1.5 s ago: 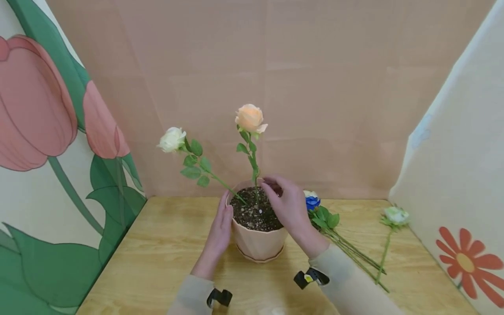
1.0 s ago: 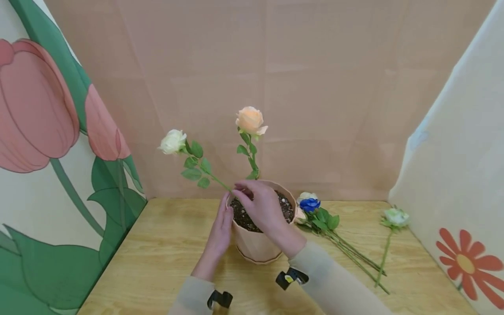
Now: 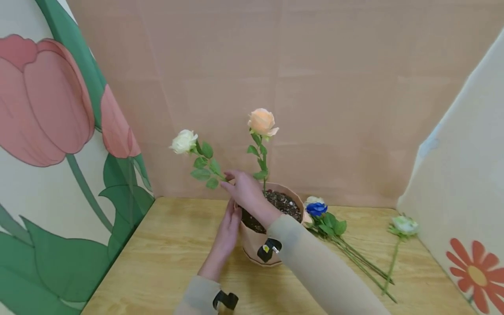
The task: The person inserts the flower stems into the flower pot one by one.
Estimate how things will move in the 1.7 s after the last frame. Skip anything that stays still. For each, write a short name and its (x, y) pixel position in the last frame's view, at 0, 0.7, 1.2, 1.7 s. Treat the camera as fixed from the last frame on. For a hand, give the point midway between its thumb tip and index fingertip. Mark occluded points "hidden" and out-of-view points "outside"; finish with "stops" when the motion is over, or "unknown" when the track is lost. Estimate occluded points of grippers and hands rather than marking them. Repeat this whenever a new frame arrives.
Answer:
cream rose with pink center: (205, 161) (205, 160) (221, 164) (276, 139)
left hand: (246, 199) (230, 203) (242, 203) (245, 203)
right hand: (231, 178) (235, 181) (250, 189) (277, 176)

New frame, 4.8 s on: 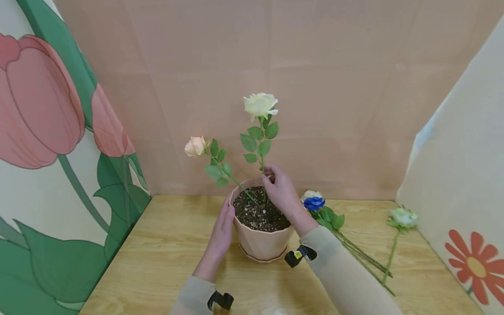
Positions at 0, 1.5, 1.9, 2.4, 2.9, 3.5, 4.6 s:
light green rose: (398, 233) (398, 233) (398, 233) (398, 233) (398, 233) (397, 233) (389, 175)
right hand: (270, 173) (303, 171) (341, 182) (388, 206) (408, 233) (405, 246) (390, 195)

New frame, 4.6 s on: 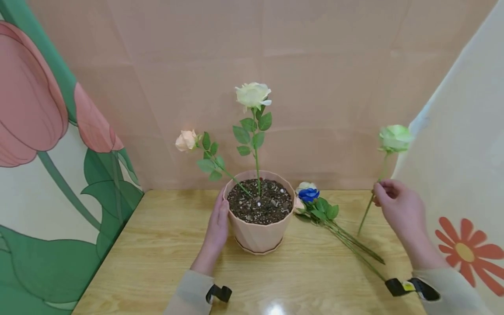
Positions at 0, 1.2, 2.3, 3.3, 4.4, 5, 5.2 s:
light green rose: (384, 166) (295, 134) (275, 142) (274, 145) (282, 143) stops
right hand: (384, 186) (293, 154) (280, 163) (279, 167) (295, 164) (333, 186) (339, 192)

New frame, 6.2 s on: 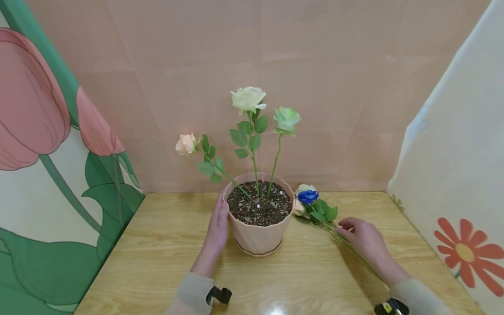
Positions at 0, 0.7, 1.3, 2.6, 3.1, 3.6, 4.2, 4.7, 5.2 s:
blue rose: (323, 215) (324, 216) (327, 213) (344, 125) (286, 138) (280, 143) (270, 150) (269, 152) (274, 150)
right hand: (347, 227) (347, 240) (350, 231) (335, 160) (290, 168) (283, 174) (278, 180) stops

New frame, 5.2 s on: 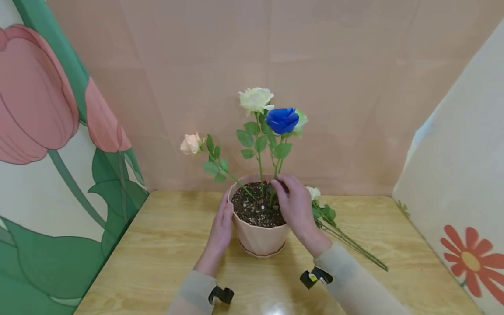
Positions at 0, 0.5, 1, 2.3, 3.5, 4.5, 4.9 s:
white rose: (328, 215) (328, 215) (328, 215) (328, 215) (328, 215) (332, 209) (337, 184)
right hand: (281, 181) (283, 181) (298, 181) (351, 214) (355, 234) (357, 229) (355, 210)

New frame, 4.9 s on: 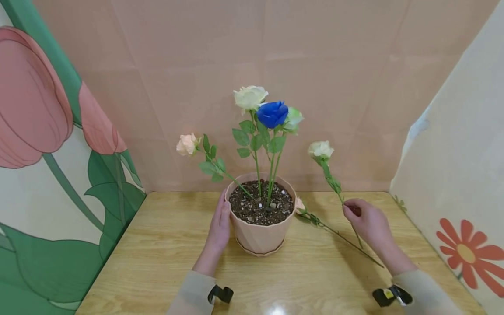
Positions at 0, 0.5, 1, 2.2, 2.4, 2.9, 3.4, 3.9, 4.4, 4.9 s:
white rose: (332, 180) (339, 156) (341, 131) (271, 140) (269, 143) (262, 145) (263, 147) (273, 147) (261, 151) (258, 152)
right hand: (353, 206) (349, 192) (338, 177) (277, 180) (275, 182) (272, 185) (272, 186) (273, 184) (270, 187) (269, 188)

